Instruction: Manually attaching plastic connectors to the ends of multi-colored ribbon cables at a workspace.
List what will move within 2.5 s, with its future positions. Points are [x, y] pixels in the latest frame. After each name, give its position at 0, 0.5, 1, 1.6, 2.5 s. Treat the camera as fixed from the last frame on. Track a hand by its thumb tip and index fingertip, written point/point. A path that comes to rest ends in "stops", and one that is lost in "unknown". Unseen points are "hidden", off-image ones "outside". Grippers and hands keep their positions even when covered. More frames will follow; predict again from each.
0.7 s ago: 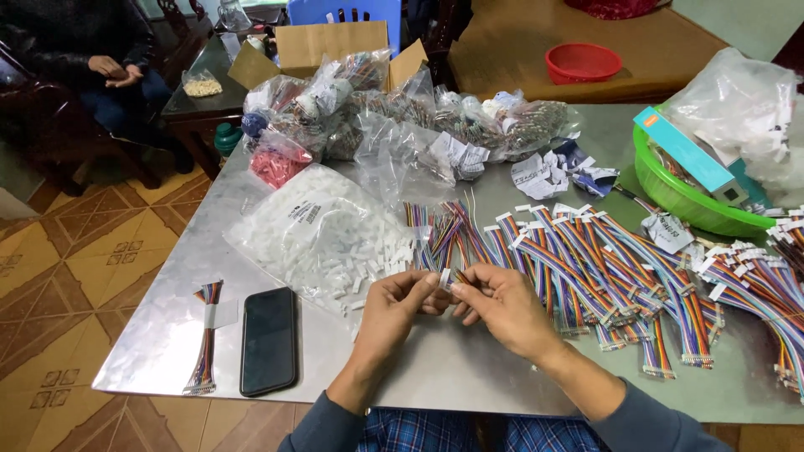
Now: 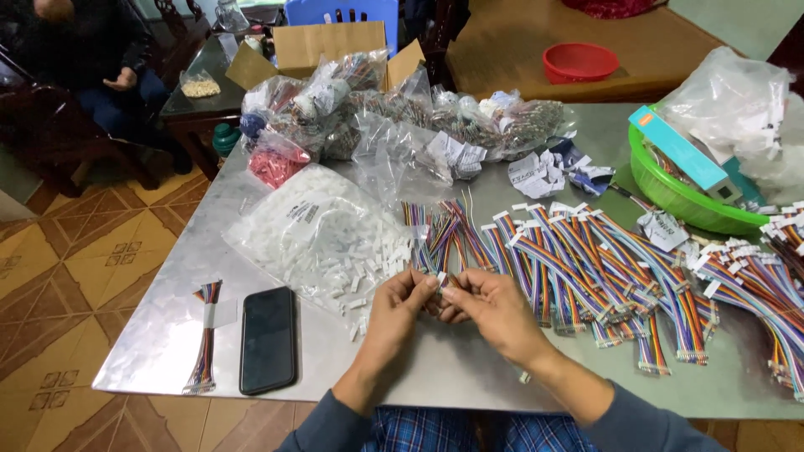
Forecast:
multi-colored ribbon cable with white connectors: [455, 291] [486, 300] [444, 258] [456, 263] [473, 334]
left hand: [436, 279]/[435, 296] [491, 339]/[473, 352] [457, 310]/[452, 308] [467, 328]/[453, 331] [453, 288]/[433, 254]
right hand: [442, 293]/[445, 305] [484, 248]/[477, 247] [448, 297]/[452, 289] [461, 271]/[463, 271] [450, 290]/[452, 290]

